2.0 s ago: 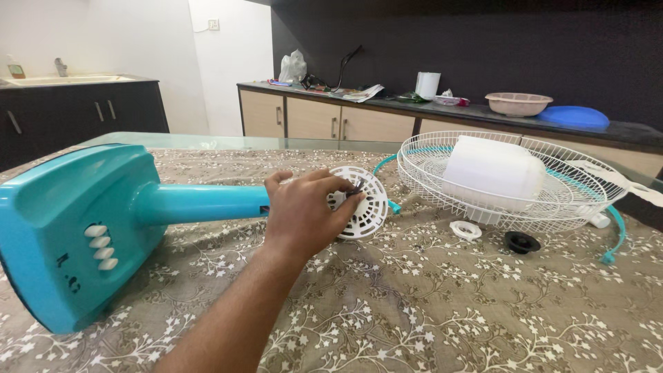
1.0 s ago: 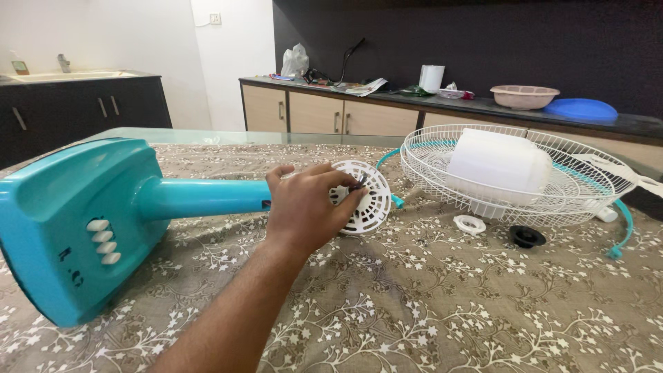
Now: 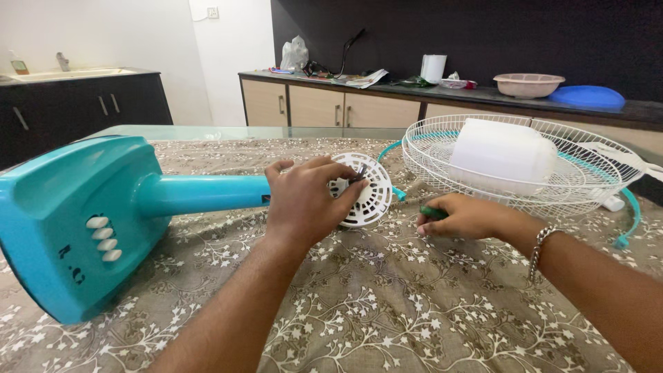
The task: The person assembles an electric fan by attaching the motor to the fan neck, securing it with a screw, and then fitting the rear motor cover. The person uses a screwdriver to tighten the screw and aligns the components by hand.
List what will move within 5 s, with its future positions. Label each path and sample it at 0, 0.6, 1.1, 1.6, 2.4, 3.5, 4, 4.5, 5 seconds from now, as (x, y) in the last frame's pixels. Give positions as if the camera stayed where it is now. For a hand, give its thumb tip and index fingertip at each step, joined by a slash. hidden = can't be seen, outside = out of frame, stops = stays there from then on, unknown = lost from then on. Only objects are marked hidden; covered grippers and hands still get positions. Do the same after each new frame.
green-handled screwdriver: (432, 212) (418, 191) (398, 200) (381, 220) (378, 226) (417, 163) (404, 181) (400, 183) (392, 185)
right hand: (422, 234)/(422, 227) (410, 202)/(410, 203) (373, 205)/(374, 196) (364, 220)/(365, 205) (363, 234)/(364, 214) (420, 169)/(415, 165) (395, 186)/(397, 176) (387, 191)/(390, 178) (381, 195)/(379, 183)

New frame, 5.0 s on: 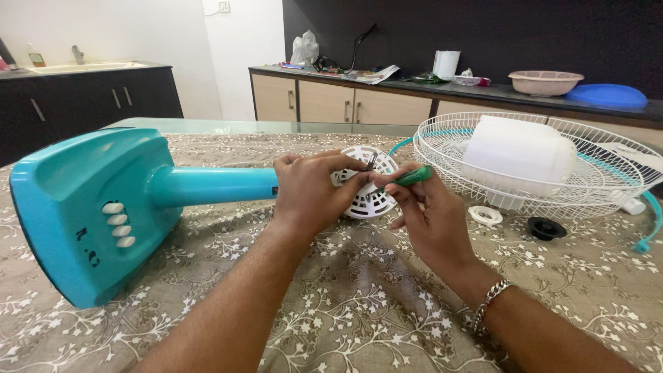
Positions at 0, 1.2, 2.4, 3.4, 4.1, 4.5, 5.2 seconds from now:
green-handled screwdriver: (404, 179) (392, 178) (382, 170) (382, 170) (380, 173) stops
right hand: (392, 189)/(391, 177) (388, 189)/(394, 144) (378, 176)/(370, 143) (385, 171)/(382, 141) (384, 177)/(377, 146) stops

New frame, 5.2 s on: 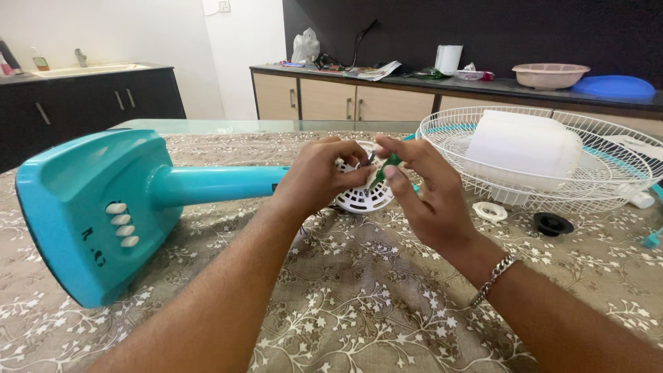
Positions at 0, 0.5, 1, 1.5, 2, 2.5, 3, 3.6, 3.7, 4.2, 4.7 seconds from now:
green-handled screwdriver: (383, 171) (383, 170) (387, 166) (380, 164) (384, 170) (386, 170) (382, 169) (382, 172) (382, 173) (379, 170) (452, 135)
right hand: (382, 173)/(377, 141) (384, 176)/(378, 142) (388, 172)/(380, 141) (374, 180)/(368, 150) (385, 181)/(375, 149) (382, 184)/(375, 151) (386, 180)/(378, 152) (373, 187)/(371, 156) (379, 185)/(373, 153) (373, 183)/(379, 162) (446, 134)/(434, 144)

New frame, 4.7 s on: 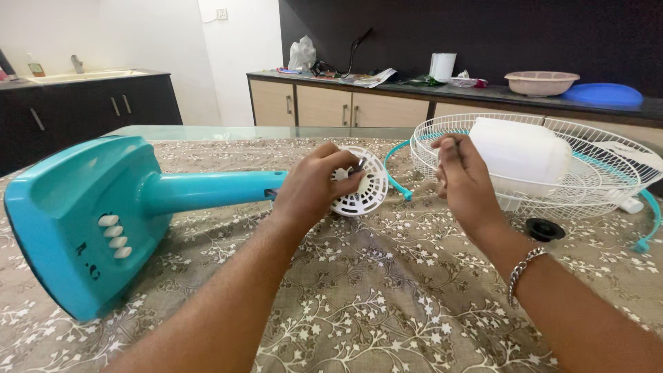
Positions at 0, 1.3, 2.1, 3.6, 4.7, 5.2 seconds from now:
green-handled screwdriver: (448, 143) (435, 205) (406, 182) (394, 201) stops
left hand: (365, 176)/(356, 166) (363, 193)/(356, 180) stops
right hand: (442, 142)/(431, 152) (423, 216)/(428, 217) (379, 194)/(385, 188) (373, 205)/(374, 191) stops

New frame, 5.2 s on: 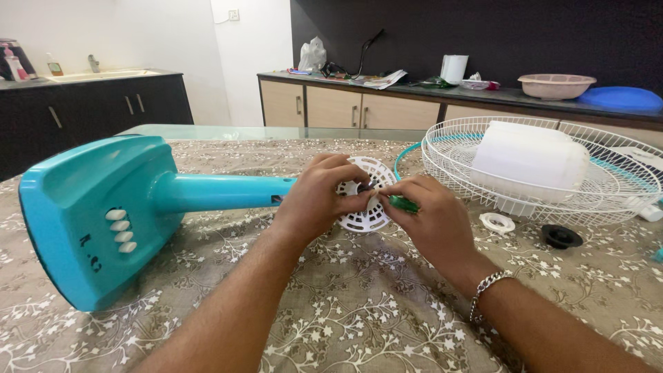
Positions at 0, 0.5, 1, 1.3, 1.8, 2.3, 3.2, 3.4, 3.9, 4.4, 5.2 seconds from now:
green-handled screwdriver: (402, 203) (397, 210) (398, 207) (399, 210) (409, 207) (405, 200) (411, 199) (412, 199) (409, 203) (436, 198) (420, 179)
right hand: (381, 206)/(383, 196) (379, 212)/(386, 199) (378, 208)/(382, 197) (381, 213)/(384, 199) (385, 205)/(392, 186) (382, 199)/(383, 192) (385, 195)/(387, 195) (384, 195)/(386, 195) (379, 201)/(380, 187) (445, 165)/(425, 186) (408, 190)/(409, 175)

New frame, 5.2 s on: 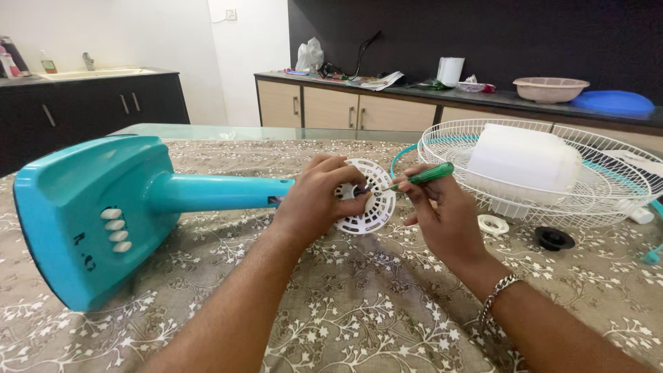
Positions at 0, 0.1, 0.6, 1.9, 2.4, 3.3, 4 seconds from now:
green-handled screwdriver: (418, 178) (416, 181) (414, 181) (401, 175) (398, 178) (394, 183) (397, 185)
right hand: (406, 189)/(407, 174) (405, 190)/(406, 175) (401, 192)/(402, 176) (403, 180)/(408, 145) (398, 180)/(397, 153) (396, 186)/(392, 157) (394, 194)/(394, 164)

